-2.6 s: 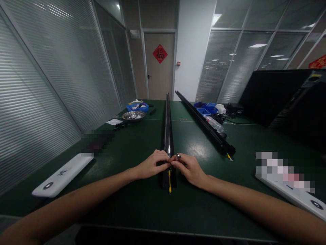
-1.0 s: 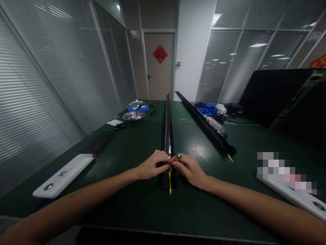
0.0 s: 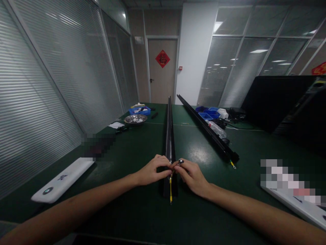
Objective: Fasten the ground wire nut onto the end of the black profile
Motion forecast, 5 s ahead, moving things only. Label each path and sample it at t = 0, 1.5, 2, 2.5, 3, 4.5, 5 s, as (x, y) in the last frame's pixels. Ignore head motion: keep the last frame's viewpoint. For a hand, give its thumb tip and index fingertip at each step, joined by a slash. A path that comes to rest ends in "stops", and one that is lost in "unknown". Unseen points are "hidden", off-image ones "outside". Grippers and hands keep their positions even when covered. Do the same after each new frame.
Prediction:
right hand: (176, 167)/(171, 170) (177, 166)/(172, 165) (181, 164)/(174, 160) stops

